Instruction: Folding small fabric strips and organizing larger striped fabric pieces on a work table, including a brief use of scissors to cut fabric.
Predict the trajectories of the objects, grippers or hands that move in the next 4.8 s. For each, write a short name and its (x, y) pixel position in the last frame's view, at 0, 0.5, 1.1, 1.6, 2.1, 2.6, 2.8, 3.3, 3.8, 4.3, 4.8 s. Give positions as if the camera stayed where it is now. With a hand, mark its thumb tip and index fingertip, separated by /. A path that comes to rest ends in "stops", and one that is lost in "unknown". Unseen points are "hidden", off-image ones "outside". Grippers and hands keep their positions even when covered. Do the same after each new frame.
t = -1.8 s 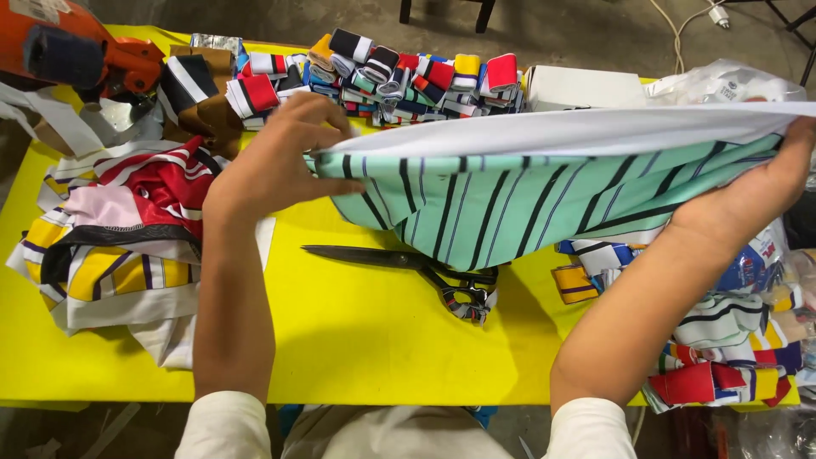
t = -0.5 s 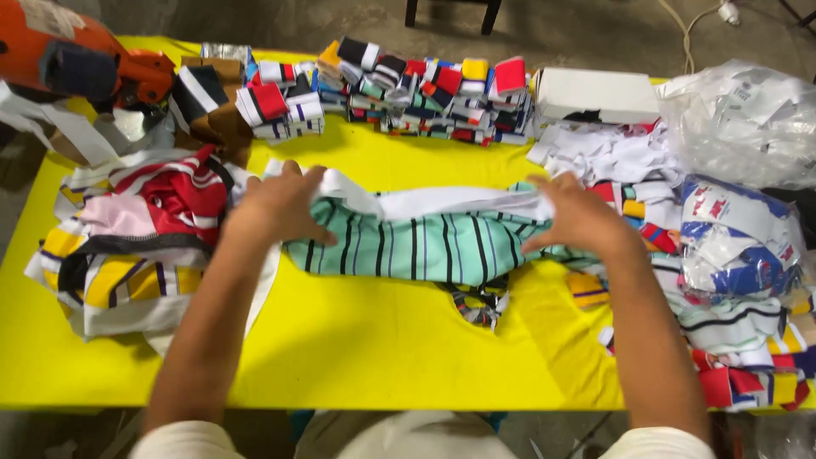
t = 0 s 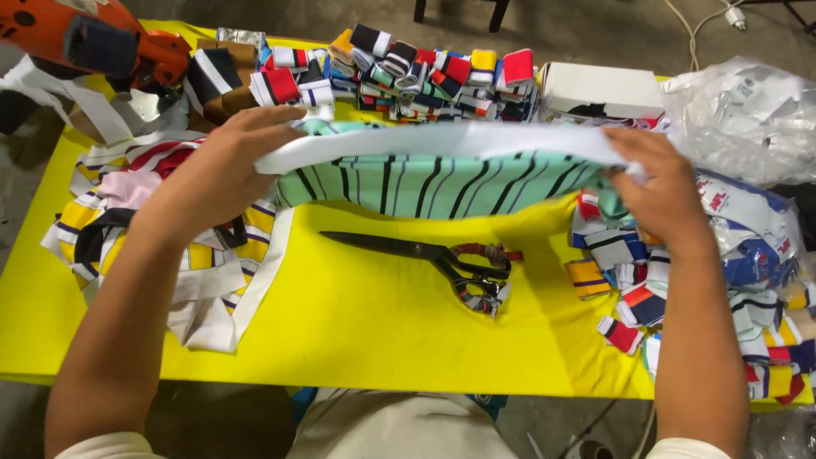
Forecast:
mint green striped fabric with white border: (446, 168) (476, 189) (451, 181) (392, 236) (366, 228) (390, 205) (397, 210) (405, 235) (408, 230) (421, 216) (422, 232)
left hand: (275, 173)/(315, 139) (265, 194)/(267, 150) (187, 155)/(235, 111) (194, 133)/(225, 113) (111, 124)/(135, 104) (168, 162)/(149, 151) (161, 187)/(114, 163) (219, 152)/(224, 140) (236, 192)/(268, 161) (260, 189)/(295, 153) (259, 237)/(291, 204)
right hand: (611, 175)/(605, 131) (641, 185)/(664, 148) (753, 178)/(746, 147) (647, 202)/(640, 174) (551, 198)/(553, 174) (650, 139)/(640, 144) (673, 131)/(662, 139) (632, 203)/(590, 178) (590, 206)/(571, 201) (582, 192)/(594, 192) (574, 246)/(577, 206)

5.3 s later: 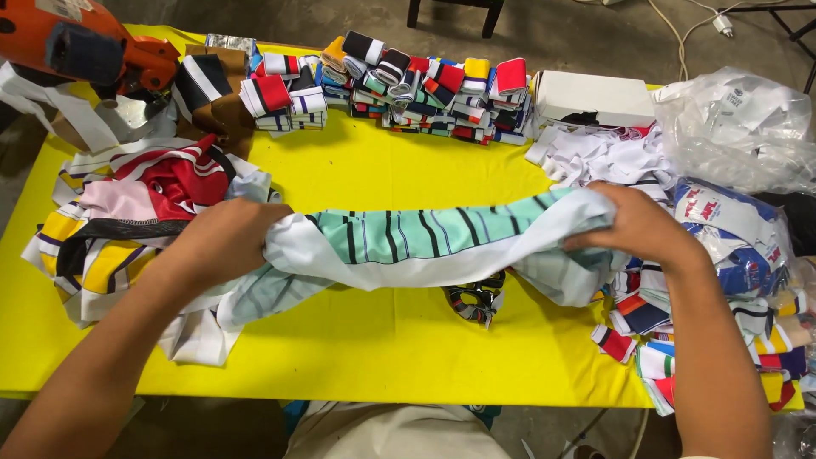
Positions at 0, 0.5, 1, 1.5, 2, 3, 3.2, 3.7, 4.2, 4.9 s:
mint green striped fabric with white border: (421, 246) (441, 235) (454, 243) (453, 240) (453, 173) (433, 190) (468, 137) (468, 154) (467, 160) (470, 168)
left hand: (269, 258)/(295, 219) (276, 295)/(283, 223) (261, 281)/(278, 257) (235, 269)/(267, 226) (246, 204)/(244, 164) (298, 204)/(311, 177) (322, 180)/(322, 151) (336, 199)/(346, 179) (331, 186)/(345, 171) (331, 206)/(334, 179)
right hand: (568, 249)/(565, 210) (591, 220)/(585, 199) (634, 207)/(621, 200) (645, 219)/(620, 195) (685, 140)/(684, 136) (597, 186)/(602, 173) (665, 119)/(676, 107) (596, 187)/(573, 150) (621, 186)/(626, 164) (524, 213)/(525, 216)

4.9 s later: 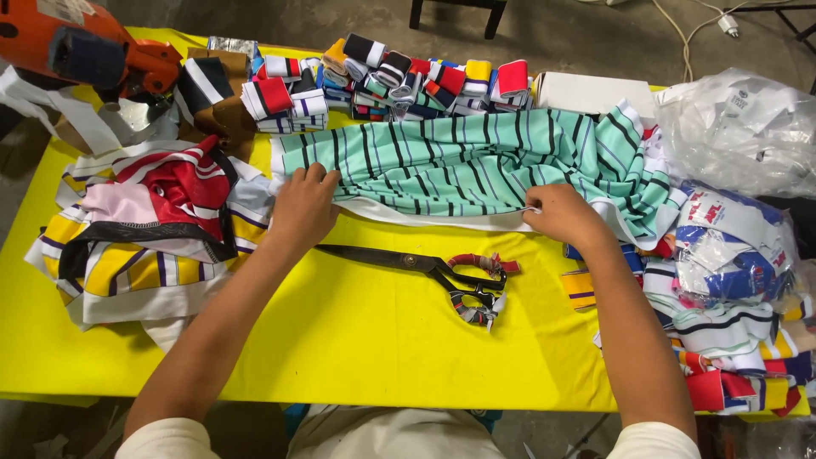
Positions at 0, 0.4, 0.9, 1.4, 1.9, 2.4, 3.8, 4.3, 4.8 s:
mint green striped fabric with white border: (472, 168) (497, 160) (505, 163) (507, 172) (552, 170) (496, 173) stops
left hand: (333, 206)/(335, 179) (412, 192)/(420, 162) (443, 204)/(422, 178) (365, 99)/(380, 124) (367, 114)/(358, 109) (405, 180)/(393, 250) (384, 186)/(371, 164) (384, 184)/(381, 165) (400, 200)/(392, 131)
right hand: (526, 213)/(527, 216) (596, 171)/(598, 163) (462, 175)/(451, 160) (542, 204)/(527, 182) outside (479, 232)/(451, 214) (455, 217)/(462, 196) (439, 234)/(446, 224) (457, 224)/(450, 219)

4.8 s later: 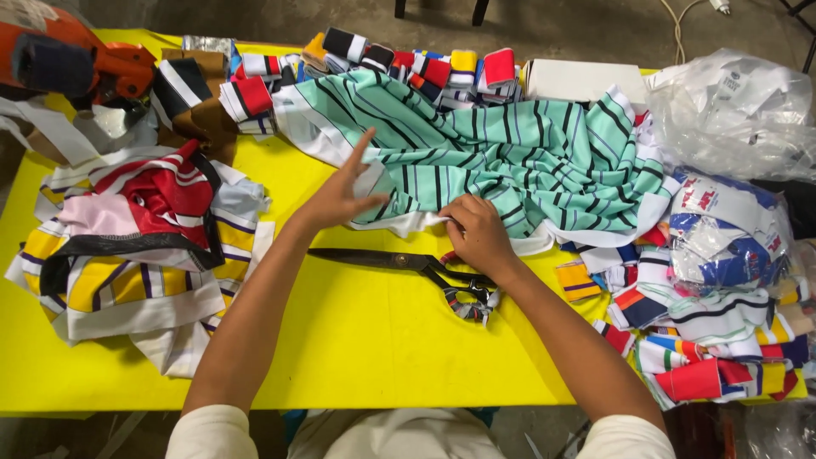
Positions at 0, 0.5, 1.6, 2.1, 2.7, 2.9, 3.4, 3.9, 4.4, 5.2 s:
mint green striped fabric with white border: (485, 163) (480, 159) (477, 161) (479, 159) (476, 157) (472, 149) stops
left hand: (386, 200)/(374, 129) (364, 169)/(326, 116) (354, 199)/(350, 156) (369, 195)/(357, 138) (315, 151)/(296, 108) (316, 137)/(292, 86) (328, 164)/(291, 124) (334, 183)/(314, 185) (345, 173)/(350, 158) (338, 167)/(325, 127)
right hand: (447, 221)/(440, 216) (449, 209)/(442, 198) (461, 203)/(450, 199) (457, 208)/(447, 200) (522, 213)/(511, 181) (541, 186)/(523, 166) (496, 202)/(492, 160) (501, 194)/(489, 159) (500, 216)/(494, 170) (471, 280)/(461, 265)

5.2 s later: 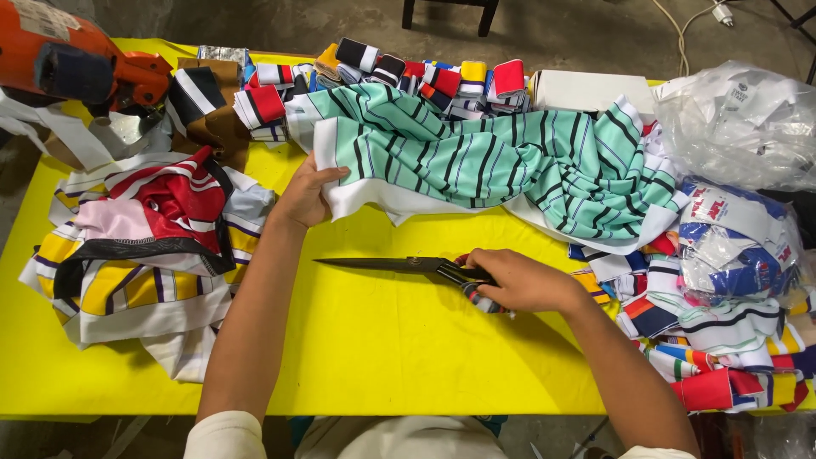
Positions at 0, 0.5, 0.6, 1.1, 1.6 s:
large black tailor scissors: (433, 265) (451, 203) (453, 204) (457, 207) (434, 218)
left hand: (350, 175)/(336, 135) (367, 157)/(351, 140) (374, 164)/(342, 159) (373, 150)/(344, 121) (360, 119)/(315, 91)
right hand: (483, 288)/(471, 274) (482, 271)/(453, 245) (465, 257)/(450, 246) (468, 248)/(452, 251) (458, 242)/(438, 252)

